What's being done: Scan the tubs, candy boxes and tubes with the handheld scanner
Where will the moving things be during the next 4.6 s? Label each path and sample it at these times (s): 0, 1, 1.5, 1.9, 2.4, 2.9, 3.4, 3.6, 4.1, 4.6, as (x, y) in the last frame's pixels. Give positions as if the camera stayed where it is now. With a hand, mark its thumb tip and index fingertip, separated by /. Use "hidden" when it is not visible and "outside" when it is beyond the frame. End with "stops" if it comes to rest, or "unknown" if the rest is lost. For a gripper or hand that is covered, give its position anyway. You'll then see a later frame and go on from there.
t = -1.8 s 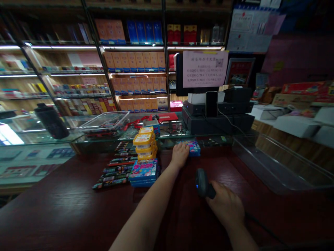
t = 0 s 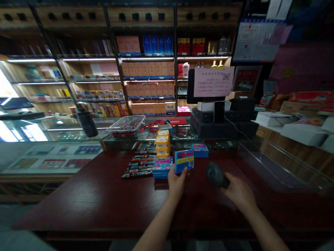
black handheld barcode scanner: (216, 175) (211, 177) (210, 178) (211, 177) (211, 175) (211, 176) (217, 173) (218, 175) (217, 175) (207, 175)
blue and pink candy box: (184, 160) (163, 162) stops
blue and pink candy box: (200, 147) (200, 147) (200, 147) (200, 147) (200, 146) (191, 149) (187, 156) (187, 156) (189, 155) (169, 149)
left hand: (186, 166)/(183, 164) (162, 169)/(163, 164) (170, 167)/(172, 160) (195, 159)/(201, 153) (198, 154)/(199, 151) (192, 153)/(190, 152) (190, 161)/(187, 159) (190, 161)/(187, 158) (191, 160)/(187, 158) (163, 156)/(166, 152)
right hand: (220, 184)/(219, 179) (218, 185)/(216, 179) (218, 185)/(216, 179) (219, 184)/(217, 177) (219, 183)/(217, 177) (219, 183)/(216, 177) (214, 182)/(215, 175) (214, 184)/(213, 179) (218, 182)/(220, 180) (214, 181)/(212, 176)

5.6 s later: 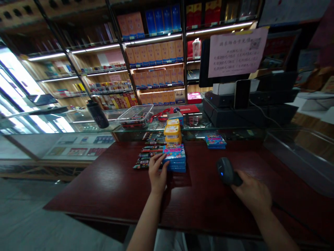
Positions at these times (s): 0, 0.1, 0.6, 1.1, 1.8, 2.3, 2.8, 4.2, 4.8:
black handheld barcode scanner: (226, 172) (227, 171) (227, 171) (229, 171) (227, 169) (228, 171) (228, 181) (230, 174) (231, 171)
blue and pink candy box: (216, 139) (216, 139) (216, 139) (216, 139) (216, 133) (174, 141) (167, 149) (172, 150) (175, 150)
left hand: (168, 161)/(167, 154) (166, 161)/(166, 154) (169, 162)/(170, 154) (211, 151)/(215, 144) (212, 140)/(212, 141) (181, 147)/(175, 145) (171, 156)/(169, 153) (170, 159)/(168, 154) (188, 158)/(190, 150)
right hand: (233, 180)/(233, 173) (233, 179)/(234, 173) (234, 178)/(234, 174) (236, 177)/(235, 173) (237, 176)/(234, 173) (231, 180)/(229, 174) (221, 194)/(220, 191) (237, 182)/(236, 176) (240, 180)/(238, 174)

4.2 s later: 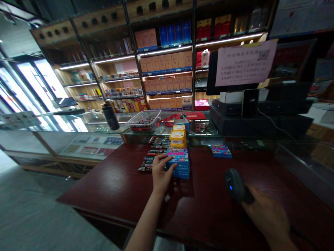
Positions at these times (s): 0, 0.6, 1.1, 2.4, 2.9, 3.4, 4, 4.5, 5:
black handheld barcode scanner: (236, 185) (238, 182) (237, 182) (235, 181) (227, 183) (229, 179) (234, 181) (237, 182) (237, 182)
blue and pink candy box: (221, 149) (221, 149) (221, 147) (187, 134) (170, 146) (168, 144) (177, 154) (178, 156) (178, 153)
left hand: (175, 163)/(173, 158) (192, 163)/(195, 156) (220, 158)/(223, 150) (194, 142)/(188, 140) (177, 153)/(172, 147) (171, 150)/(167, 147) (177, 156)/(183, 151) (175, 163)/(174, 155) (175, 161)/(173, 155)
right hand: (244, 194)/(243, 188) (247, 192)/(245, 186) (249, 191)/(245, 187) (245, 190)/(242, 185) (220, 198)/(216, 182) (224, 190)/(221, 178) (244, 189)/(240, 181) (243, 190)/(243, 184) (245, 190)/(245, 182)

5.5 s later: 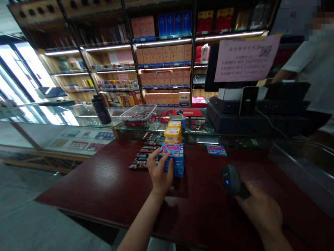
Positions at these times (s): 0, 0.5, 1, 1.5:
blue and pink candy box: (217, 149) (218, 147) (207, 149) (213, 144)
left hand: (170, 160)/(170, 152) (215, 155)/(217, 147) (217, 156)/(206, 148) (209, 144)/(208, 144)

